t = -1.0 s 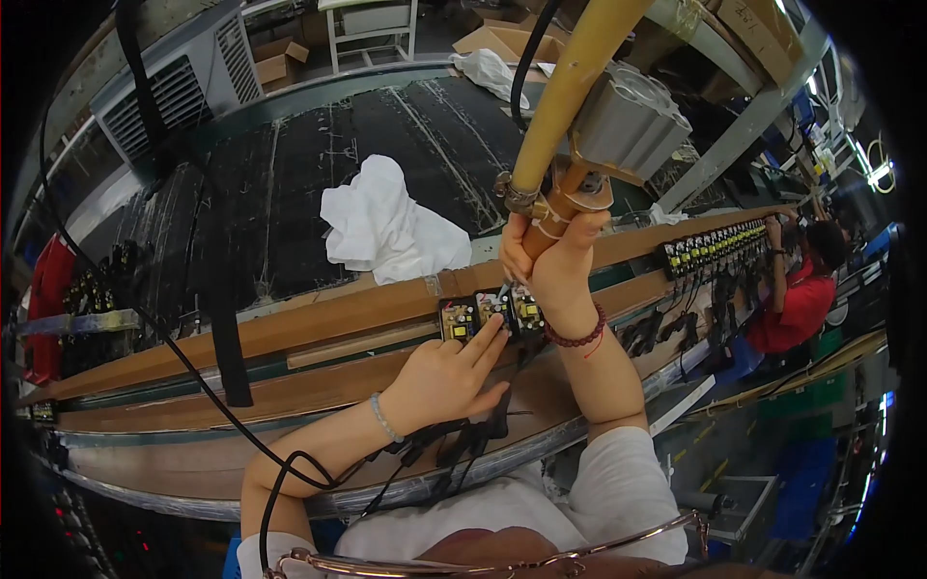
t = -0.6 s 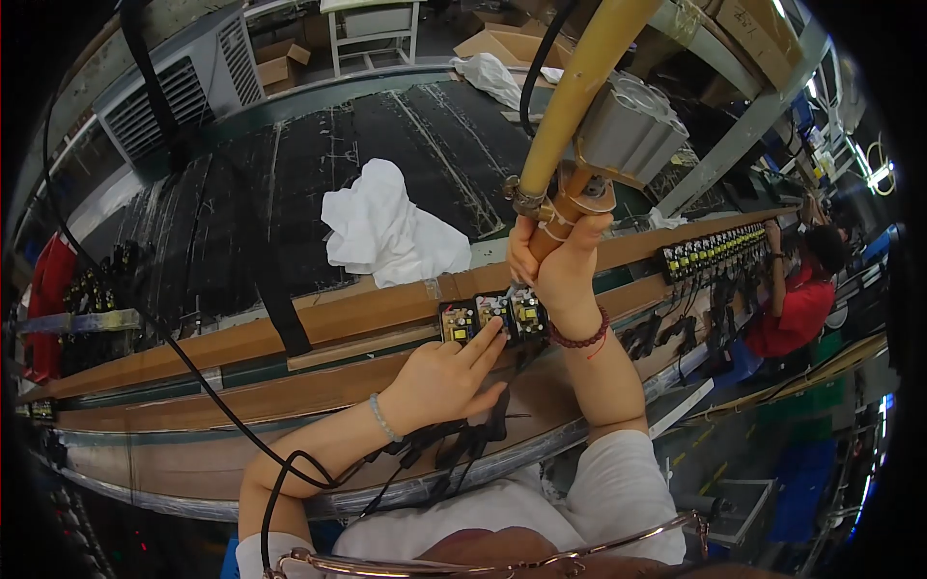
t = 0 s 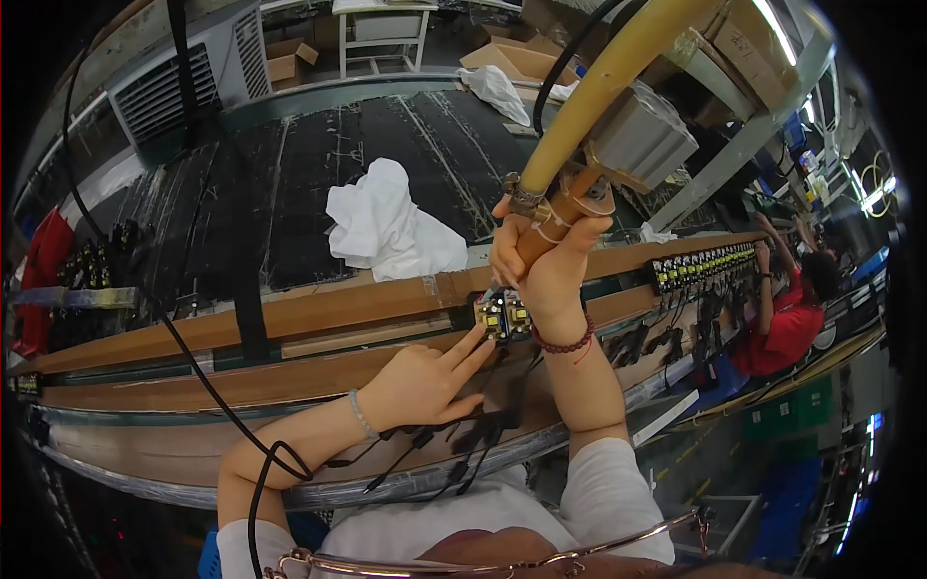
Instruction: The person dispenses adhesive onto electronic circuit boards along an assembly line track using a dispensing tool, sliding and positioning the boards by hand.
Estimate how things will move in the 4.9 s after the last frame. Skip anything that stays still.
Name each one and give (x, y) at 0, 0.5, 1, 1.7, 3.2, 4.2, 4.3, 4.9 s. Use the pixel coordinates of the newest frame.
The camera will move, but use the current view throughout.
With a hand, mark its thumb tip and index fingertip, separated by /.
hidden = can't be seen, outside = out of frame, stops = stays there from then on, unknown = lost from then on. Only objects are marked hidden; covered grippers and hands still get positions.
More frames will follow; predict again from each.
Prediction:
adhesive dispensing gun with yellow hose: (582, 191) (556, 192) (559, 187) (577, 193) (579, 218) (520, 235) (530, 227) (562, 180)
left hand: (477, 397)/(486, 346) (481, 404)/(491, 341) (478, 398)/(487, 346) (478, 398)/(490, 347) (468, 360)/(482, 306) (471, 373)/(481, 317) (470, 371)/(477, 297) (459, 356)/(433, 285)
right hand: (616, 224)/(496, 214) (601, 221)/(497, 222) (606, 220)/(494, 215) (547, 212)/(509, 222) (624, 251)/(490, 241) (593, 267)/(474, 264) (601, 260)/(475, 234) (548, 197)/(547, 208)

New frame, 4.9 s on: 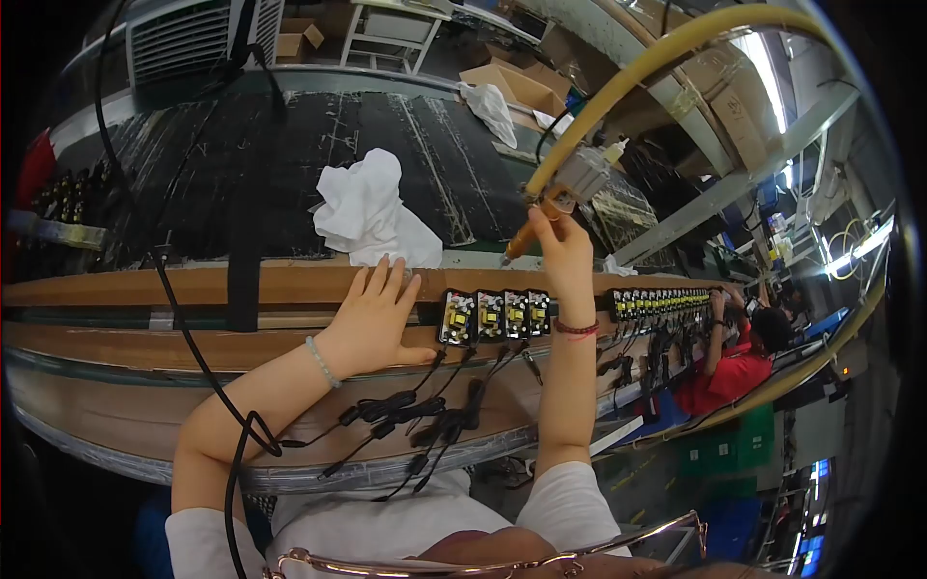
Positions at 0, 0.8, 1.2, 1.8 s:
adhesive dispensing gun with yellow hose: (558, 198) (540, 214) (533, 211) (533, 211)
circuit board in black case with cable: (458, 317) (580, 310) hidden hidden
circuit board in black case with cable: (490, 316) (598, 311) hidden hidden
circuit board in black case with cable: (516, 314) (616, 312) hidden hidden
circuit board in black case with cable: (537, 313) (627, 312) hidden hidden
left hand: (428, 349)/(413, 277) (596, 381)/(604, 352) (514, 343)/(507, 326) (275, 517)/(271, 509)
right hand: (537, 212)/(533, 223) (499, 240)/(498, 241) (352, 304)/(390, 303) (159, 289)/(162, 278)

